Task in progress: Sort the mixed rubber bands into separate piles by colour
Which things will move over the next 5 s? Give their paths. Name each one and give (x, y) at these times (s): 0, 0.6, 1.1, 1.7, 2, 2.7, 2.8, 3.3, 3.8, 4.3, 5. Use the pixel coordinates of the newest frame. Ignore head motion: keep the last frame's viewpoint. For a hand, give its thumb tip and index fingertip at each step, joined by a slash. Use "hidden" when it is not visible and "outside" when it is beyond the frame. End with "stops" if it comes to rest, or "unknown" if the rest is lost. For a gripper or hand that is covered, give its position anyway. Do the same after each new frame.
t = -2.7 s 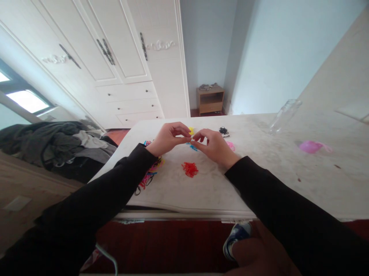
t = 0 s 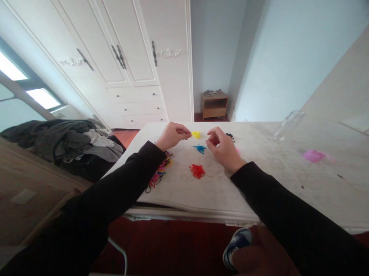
blue rubber band: hidden hidden hidden hidden (176, 163) (182, 158) (183, 157) (187, 154) (196, 154) (199, 145) (201, 144)
left hand: (192, 137)/(191, 136) (196, 137)/(195, 133) (172, 139)/(171, 140) (169, 146)/(176, 145) (173, 147)/(177, 146) (171, 163)/(178, 161) (171, 159)/(180, 158) (185, 158)/(190, 151) (195, 158)/(198, 152) (196, 152)/(197, 146) (197, 150)/(196, 150)
right hand: (208, 142)/(208, 137) (209, 146)/(207, 142) (209, 147)/(207, 144) (209, 147)/(208, 147) (209, 148)/(208, 148) (208, 149)/(208, 149) (208, 149)/(208, 149) (206, 151)/(205, 152) (201, 155)/(200, 157) (206, 148)/(206, 150) (206, 145)/(205, 147)

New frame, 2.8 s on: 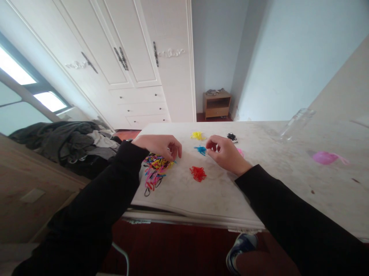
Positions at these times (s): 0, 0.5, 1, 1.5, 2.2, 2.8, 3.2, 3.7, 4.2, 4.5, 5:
blue rubber band: (183, 159) (187, 156) (197, 156) (201, 147) (202, 146) (203, 149) (202, 150) hidden hidden hidden hidden
yellow rubber band: hidden hidden hidden (197, 148) (198, 149) (199, 150) (196, 145) (193, 137) (193, 135) hidden hidden
left hand: (171, 161)/(181, 160) (185, 160)/(190, 153) (196, 160)/(199, 153) (197, 154)/(198, 148) (198, 152)/(197, 152) (197, 153)/(199, 153) (196, 147)/(195, 146) (192, 139)/(193, 136) (196, 136)/(189, 133) (196, 136)/(193, 132) (184, 135)/(184, 133)
right hand: (210, 151)/(209, 151) (207, 153)/(207, 154) (202, 156)/(201, 159) (207, 150)/(207, 152) (207, 146)/(206, 149) (203, 151)/(198, 147) (204, 150)/(202, 146) (207, 151)/(205, 150) (208, 152)/(206, 151) stops

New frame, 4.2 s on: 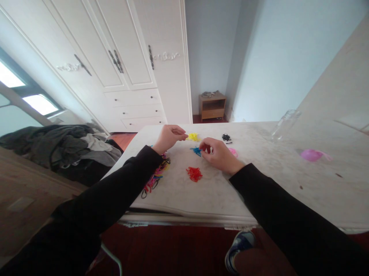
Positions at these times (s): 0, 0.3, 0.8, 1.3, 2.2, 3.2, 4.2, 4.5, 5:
left hand: (192, 137)/(185, 135) (192, 137)/(188, 134) (180, 136)/(180, 135) (166, 158)/(172, 152) (197, 151)/(193, 145) (199, 153)/(197, 149) stops
right hand: (203, 153)/(201, 152) (203, 153)/(201, 153) (204, 154)/(202, 154) (204, 154)/(202, 154) (194, 156)/(196, 158) (199, 151)/(200, 155) (202, 150)/(202, 154) (203, 150)/(204, 153) (205, 147)/(206, 151)

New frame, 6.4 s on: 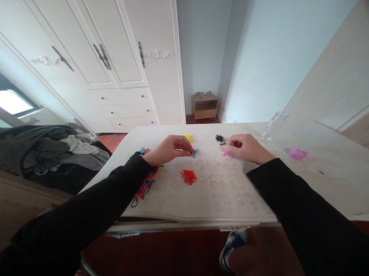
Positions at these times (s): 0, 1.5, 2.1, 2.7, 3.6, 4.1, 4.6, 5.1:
red rubber band: (192, 155) (192, 155) (192, 154) (191, 154) (191, 158) (190, 171) hidden hidden
black rubber band: hidden (195, 149) (223, 134) hidden hidden hidden hidden hidden
left hand: (195, 155)/(191, 151) (196, 154)/(191, 150) (194, 153)/(192, 153) (196, 149)/(192, 149) (194, 159)/(193, 153) (187, 172)/(193, 173) (167, 152)/(164, 151) (159, 165)/(165, 160)
right hand: (229, 147)/(235, 151) (198, 147)/(200, 153) (224, 134)/(226, 137) (195, 157)/(194, 146) (195, 154)/(195, 153) (201, 150)/(200, 150) (203, 150)/(202, 151) (203, 151)/(202, 153)

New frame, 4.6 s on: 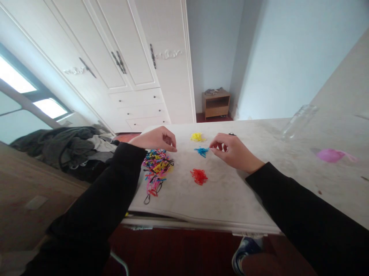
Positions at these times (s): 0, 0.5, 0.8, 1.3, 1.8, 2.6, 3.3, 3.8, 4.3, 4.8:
black rubber band: hidden hidden (173, 156) (194, 159) (199, 159) (233, 136) hidden hidden hidden hidden
black rubber band: hidden hidden hidden (189, 163) (195, 165) (195, 157) (198, 150) (203, 151) (236, 130) hidden
left hand: (176, 151)/(174, 150) (169, 164)/(176, 159) (174, 160)/(178, 153) (195, 162)/(194, 151) (200, 165)/(195, 153) (201, 157)/(194, 150) (203, 151)/(195, 146) (205, 154)/(198, 148) (204, 149)/(198, 146) (203, 147)/(197, 142)
right hand: (213, 149)/(212, 151) (214, 151)/(213, 153) (215, 151)/(213, 154) (201, 159)/(203, 155) (201, 159)/(200, 161) (236, 136)/(238, 137) (216, 144)/(219, 147) (203, 156)/(207, 160) (240, 134)/(241, 138) (240, 138)/(240, 141)

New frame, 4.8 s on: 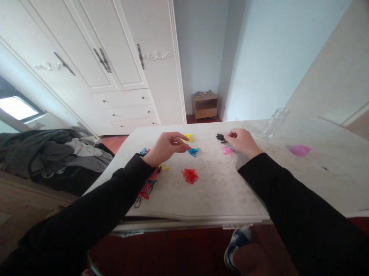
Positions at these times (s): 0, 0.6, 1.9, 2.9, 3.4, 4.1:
pink rubber band: hidden (191, 148) (209, 144) hidden hidden hidden
left hand: (193, 147)/(188, 142) (193, 149)/(189, 145) (196, 153)/(191, 149) (196, 155)/(191, 149) (187, 140)/(185, 141) (158, 155)/(162, 149)
right hand: (227, 138)/(227, 141) (217, 141)/(218, 144) (213, 145)/(214, 148) (204, 162)/(196, 162) (226, 139)/(222, 140) (227, 140)/(226, 142)

